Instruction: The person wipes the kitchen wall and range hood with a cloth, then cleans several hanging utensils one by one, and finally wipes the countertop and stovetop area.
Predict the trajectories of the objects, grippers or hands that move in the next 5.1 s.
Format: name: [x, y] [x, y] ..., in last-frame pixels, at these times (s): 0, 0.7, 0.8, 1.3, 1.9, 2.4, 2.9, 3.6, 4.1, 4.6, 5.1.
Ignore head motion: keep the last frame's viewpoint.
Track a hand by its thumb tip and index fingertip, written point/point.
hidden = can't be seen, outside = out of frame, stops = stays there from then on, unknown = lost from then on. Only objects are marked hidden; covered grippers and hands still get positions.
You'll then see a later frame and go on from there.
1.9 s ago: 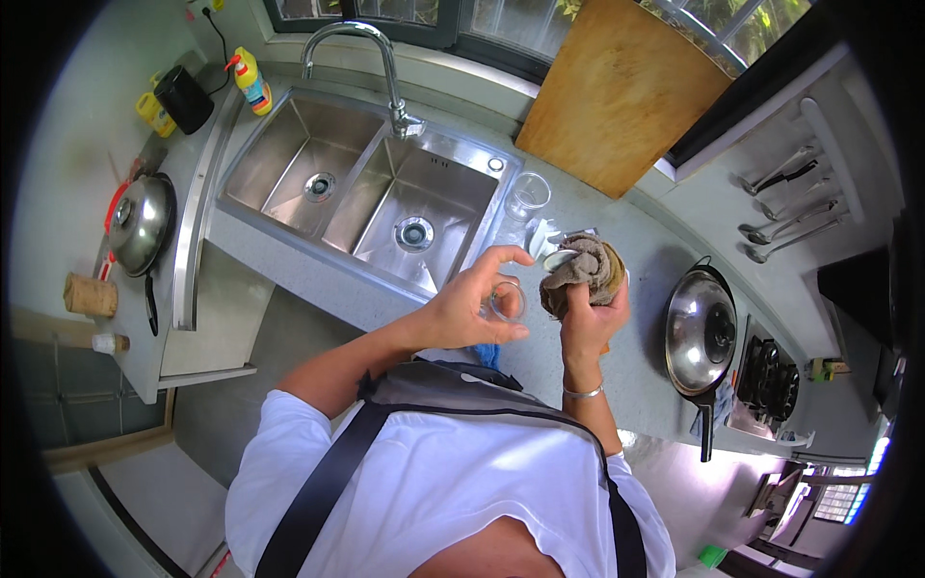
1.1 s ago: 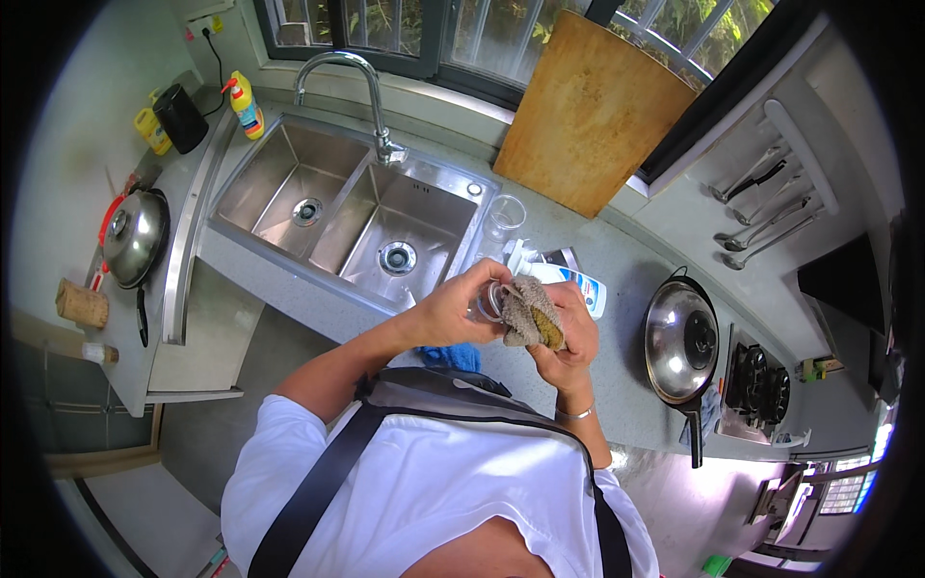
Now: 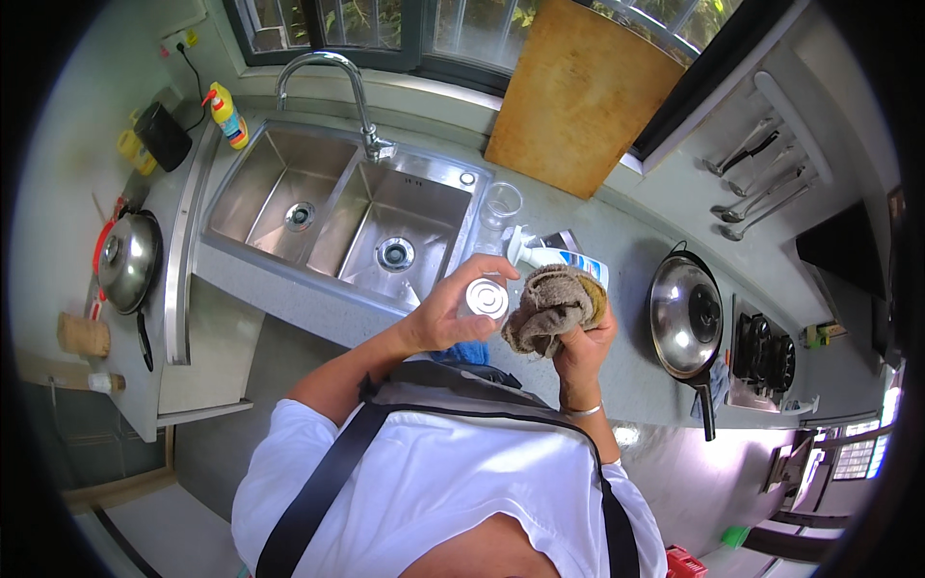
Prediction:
small clear glass jar with silver lid: [484, 301] [489, 291] [493, 293] [511, 287] [496, 284] [673, 376] [719, 458] [763, 494] [773, 491] [788, 469] hidden
gray-brown cleaning cloth: [554, 306] [565, 311] [566, 313] [547, 302] [526, 314] [629, 406] [674, 462] [721, 533] [750, 497] [765, 472] [780, 457]
left hand: [496, 324]/[510, 279] [479, 260]/[512, 269] [486, 254]/[519, 272] [525, 289]/[526, 266] [513, 256]/[507, 247] [676, 380]/[683, 377] [716, 461]/[731, 461] [780, 485]/[777, 483] [772, 496]/[780, 490] [782, 475]/[792, 469] [799, 448]/[807, 441]
right hand: [559, 319]/[568, 277] [574, 312]/[583, 285] [566, 315]/[583, 288] [519, 313]/[551, 284] [530, 310]/[537, 285] [647, 388]/[643, 372] [692, 458]/[694, 446] [725, 541]/[729, 531] [757, 501]/[759, 492] [775, 471]/[774, 464] [791, 449]/[790, 443]

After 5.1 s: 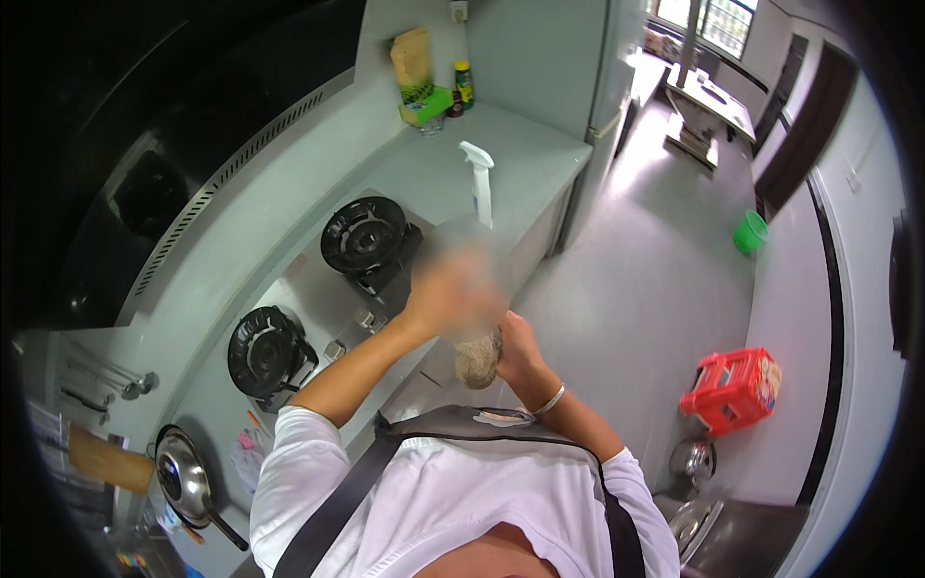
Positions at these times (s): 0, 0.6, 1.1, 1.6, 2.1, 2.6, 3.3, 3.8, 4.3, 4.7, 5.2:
small clear glass jar with silver lid: hidden hidden hidden [401, 147] [403, 145] [408, 142] [411, 142] [442, 145] [451, 127] [448, 124] [456, 116]
gray-brown cleaning cloth: [478, 355] [512, 281] [547, 281] [533, 280] [522, 274] [526, 278] [532, 274] [541, 251] [559, 236] [562, 233] [562, 186]
left hand: [486, 287]/[480, 254] [396, 158]/[391, 149] [405, 152]/[399, 149] [410, 153]/[396, 143] [401, 140]/[404, 147] [400, 137]/[403, 148] [410, 139]/[410, 147] [441, 143]/[442, 147] [454, 124]/[451, 133] [449, 122]/[443, 130] [429, 124]/[428, 127]
right hand: [487, 304]/[471, 302] [516, 258]/[504, 259] [560, 265]/[552, 266] [551, 261]/[547, 261] [540, 257]/[536, 255] [544, 260]/[542, 260] [553, 250]/[547, 256] [549, 240]/[543, 239] [565, 227]/[560, 226] [568, 224]/[563, 223] [569, 174]/[561, 175]

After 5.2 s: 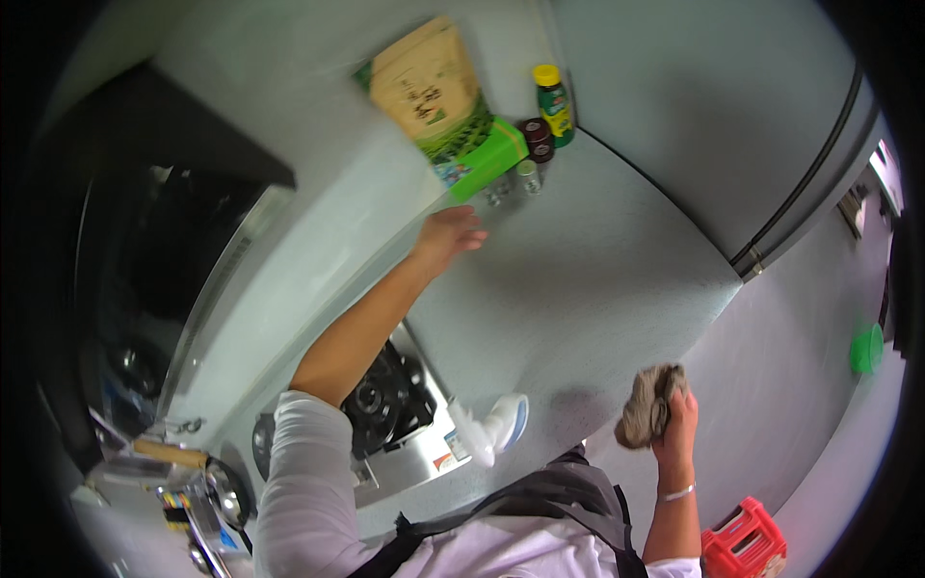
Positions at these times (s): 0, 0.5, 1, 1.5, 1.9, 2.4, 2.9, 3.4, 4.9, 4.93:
gray-brown cleaning cloth: [649, 405] [421, 245] [388, 160] [415, 188] [427, 190] [435, 216] [385, 204] [391, 168] [385, 234] [385, 228]
left hand: [467, 217]/[471, 212] [297, 431]/[303, 419] [319, 496]/[322, 493] [341, 476]/[345, 467] [350, 479]/[355, 471] [360, 491]/[364, 483] [364, 501]/[366, 492] [370, 504]/[374, 496] [376, 499]/[382, 488] [377, 502]/[382, 492]
right hand: [670, 387]/[661, 374] [410, 217]/[413, 194] [369, 170]/[393, 140] [396, 198]/[413, 169] [411, 206]/[432, 182] [422, 207]/[429, 204] [381, 207]/[400, 182] [381, 190]/[404, 152] [383, 235]/[362, 227] [386, 230]/[367, 218]

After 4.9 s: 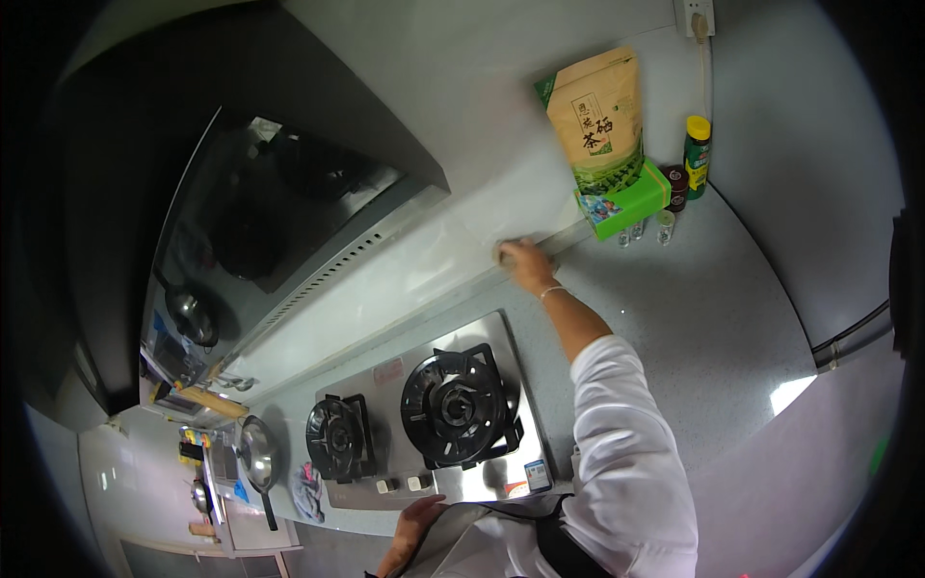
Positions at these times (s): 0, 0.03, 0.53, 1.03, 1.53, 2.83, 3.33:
gray-brown cleaning cloth: [509, 253] [511, 247] [491, 236] [534, 202] [552, 243] [360, 350] [306, 382]
left hand: [438, 513]/[445, 502] [437, 515]/[444, 506] [440, 522]/[445, 515] [445, 537]/[450, 529] [458, 560]/[463, 551] outside outside
right hand: [506, 254]/[487, 241] [512, 249]/[495, 233] [485, 246]/[472, 239] [534, 226]/[533, 202] [543, 262]/[534, 249] [350, 348]/[355, 342] [303, 382]/[307, 376]

